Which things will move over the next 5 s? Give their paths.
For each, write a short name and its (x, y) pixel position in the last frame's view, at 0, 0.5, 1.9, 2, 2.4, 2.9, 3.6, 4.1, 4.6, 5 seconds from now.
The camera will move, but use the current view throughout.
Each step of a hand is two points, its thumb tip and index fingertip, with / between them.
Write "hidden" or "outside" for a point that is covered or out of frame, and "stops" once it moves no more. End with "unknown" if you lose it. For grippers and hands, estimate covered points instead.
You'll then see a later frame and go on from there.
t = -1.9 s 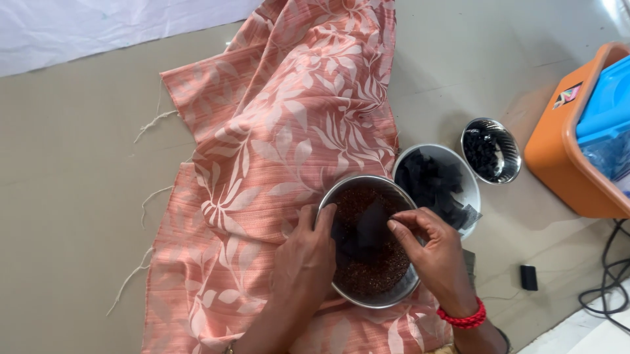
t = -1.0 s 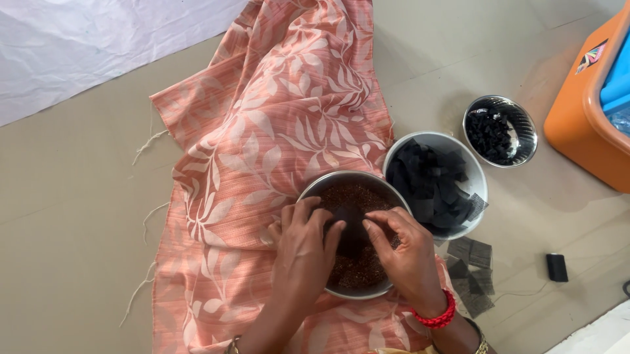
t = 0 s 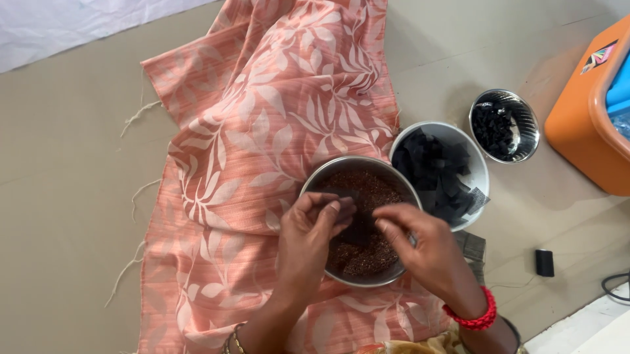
black mesh fabric square: (335, 207) (335, 213) (353, 232) (353, 232) (354, 226) (351, 226) (356, 228) (362, 223) (364, 221) (359, 222)
left hand: (334, 202)/(339, 198) (333, 205)/(342, 201) (354, 224)/(370, 219) (353, 224)/(369, 219) (340, 218)/(354, 208) (341, 219)/(351, 210) (342, 225)/(351, 224) (346, 225)/(355, 226) (365, 238)/(356, 230) (350, 227)/(349, 227)
right hand: (383, 226)/(376, 214) (368, 246)/(366, 235) (378, 232)/(369, 218) (379, 233)/(369, 219) (395, 241)/(386, 224) (365, 243)/(363, 223) (376, 235)/(372, 231) (381, 224)/(381, 215) (380, 220)/(383, 206) (377, 229)/(372, 209)

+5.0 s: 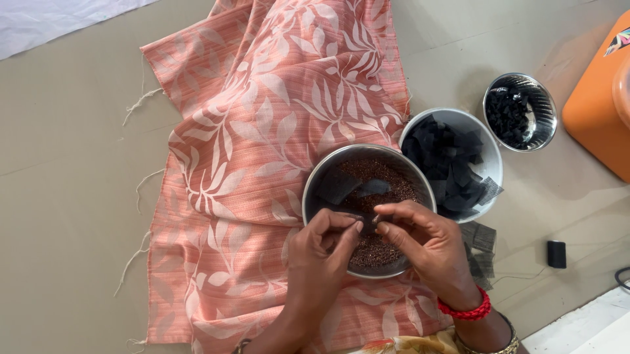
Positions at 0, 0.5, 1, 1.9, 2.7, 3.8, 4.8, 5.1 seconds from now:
black mesh fabric square: (367, 222) (374, 230) (372, 239) (382, 247) (384, 250) (369, 253) (373, 251) (376, 249)
left hand: (358, 228)/(357, 228) (367, 237)/(364, 233) (373, 249)/(366, 225) (370, 261)/(372, 248) (375, 259)/(375, 248) (372, 260)/(363, 256) (369, 253)/(371, 243) (367, 253)/(365, 246)
right hand: (386, 230)/(381, 209) (383, 240)/(378, 227) (385, 254)/(375, 232) (386, 250)/(375, 233) (390, 251)/(380, 241) (374, 264)/(364, 251) (383, 261)/(382, 251) (397, 264)/(388, 232)

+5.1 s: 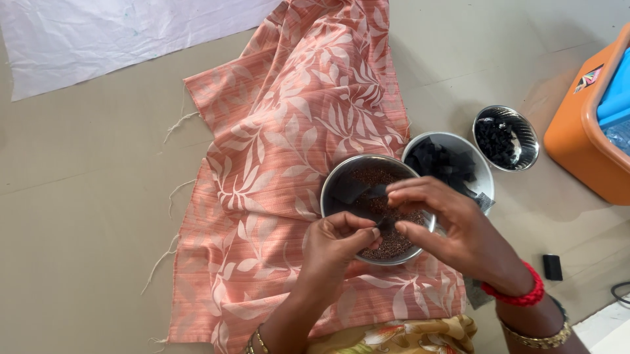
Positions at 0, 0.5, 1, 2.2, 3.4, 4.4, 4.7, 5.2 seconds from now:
black mesh fabric square: (382, 227) (383, 239) (385, 232) (382, 238) (373, 238) hidden hidden hidden
black mesh fabric square: (378, 191) (378, 191) (378, 191) (378, 191) (378, 191) (378, 191) (379, 189) (375, 205)
left hand: (375, 231)/(373, 227) (380, 241)/(381, 236) (379, 240)/(379, 234) (371, 241)/(363, 226) (372, 243)/(365, 229) (347, 218)/(347, 209) (358, 222)/(356, 209) (372, 212)/(367, 209)
right hand: (401, 230)/(392, 205) (404, 252)/(392, 240) (394, 234)/(392, 229) (387, 252)/(381, 213) (391, 254)/(369, 223) (501, 150)/(512, 128) (392, 201)/(385, 182) (385, 214)/(383, 200)

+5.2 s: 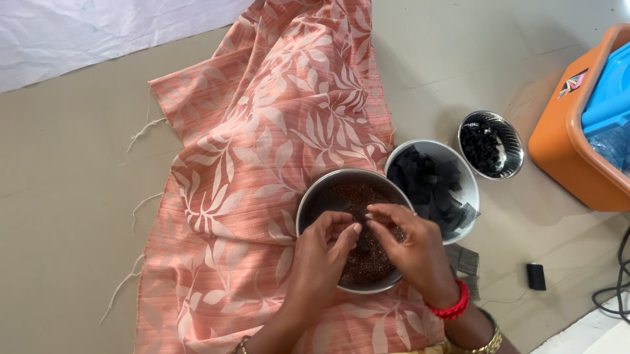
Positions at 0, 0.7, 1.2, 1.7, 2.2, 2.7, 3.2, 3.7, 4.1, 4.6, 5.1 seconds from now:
black mesh fabric square: (359, 222) (360, 231) (364, 235) (357, 238) (362, 240) (361, 238) (360, 242) (359, 242) (360, 240) (362, 238) (366, 235)
left hand: (357, 226)/(352, 220) (351, 223)/(355, 224) (361, 233)/(364, 237) (342, 224)/(340, 217) (353, 233)/(367, 230) (347, 233)/(354, 222) (351, 239)/(361, 223) stops
right hand: (371, 227)/(369, 211) (374, 237)/(377, 214) (377, 237)/(373, 219) (376, 238)/(368, 232) (376, 238)/(364, 226) (377, 226)/(373, 219) (379, 238)/(369, 231) (376, 241)/(365, 227) (376, 240)/(368, 228) (398, 233)/(391, 221) (374, 249)/(366, 220)

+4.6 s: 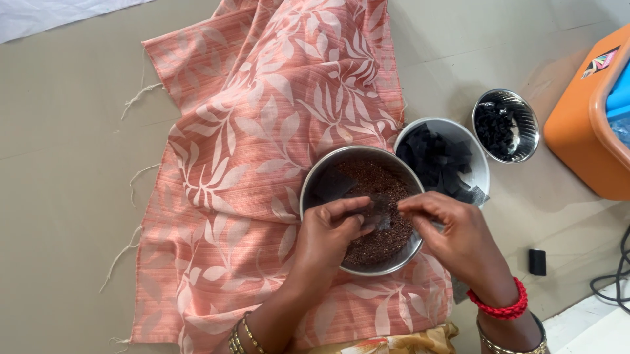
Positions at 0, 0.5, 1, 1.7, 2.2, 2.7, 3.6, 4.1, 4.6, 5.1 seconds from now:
black mesh fabric square: (374, 218) (379, 216) (378, 211) (382, 208) (383, 207) (391, 220) (407, 230) (409, 235) (399, 236) (398, 241)
left hand: (361, 216)/(371, 201) (365, 216)/(373, 200) (364, 210)/(376, 202) (370, 210)/(375, 202) (378, 212)/(377, 197) (391, 227)/(391, 216) (401, 244)/(394, 228) (396, 244)/(396, 234) (388, 242)/(383, 231) (391, 250)/(390, 240)
right hand: (413, 215)/(405, 203) (387, 230)/(380, 200) (393, 223)/(385, 213) (392, 216)/(395, 210) (395, 218)/(388, 207) (402, 228)/(391, 218) (405, 234)/(391, 221) (409, 239)/(398, 227) (407, 248)/(386, 231) (400, 245)/(393, 237)

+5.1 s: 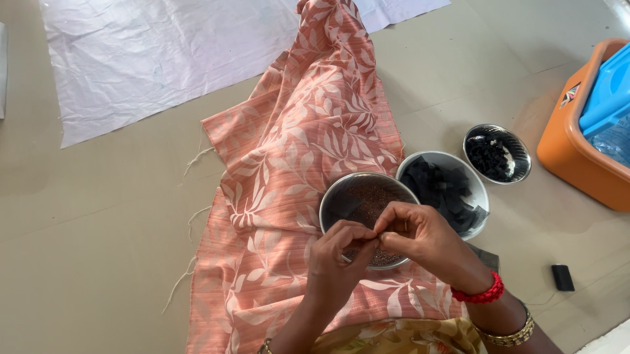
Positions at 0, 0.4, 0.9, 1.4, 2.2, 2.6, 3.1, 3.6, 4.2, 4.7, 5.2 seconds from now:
black mesh fabric square: (378, 237) (380, 234) (379, 238) (366, 241) (379, 243) (377, 247) (380, 241) (385, 255) (382, 243) (387, 239) hidden
left hand: (373, 244)/(370, 235) (377, 244)/(375, 234) (376, 245)/(372, 239) (367, 244)/(366, 240) (369, 249)/(366, 245) (370, 252)/(369, 249) (373, 243)/(365, 236) (376, 265)/(373, 265) (373, 250)/(378, 246) (373, 244)/(377, 233) (389, 267)/(389, 256)
right hand: (381, 240)/(376, 236) (386, 231)/(380, 229) (385, 236)/(381, 236) (386, 258)/(366, 234) (381, 245)/(376, 220) (385, 254)/(377, 241) (388, 239)/(383, 208) (390, 247)/(376, 236) (387, 258)/(378, 231) (395, 244)/(393, 229) (397, 241)/(391, 234)

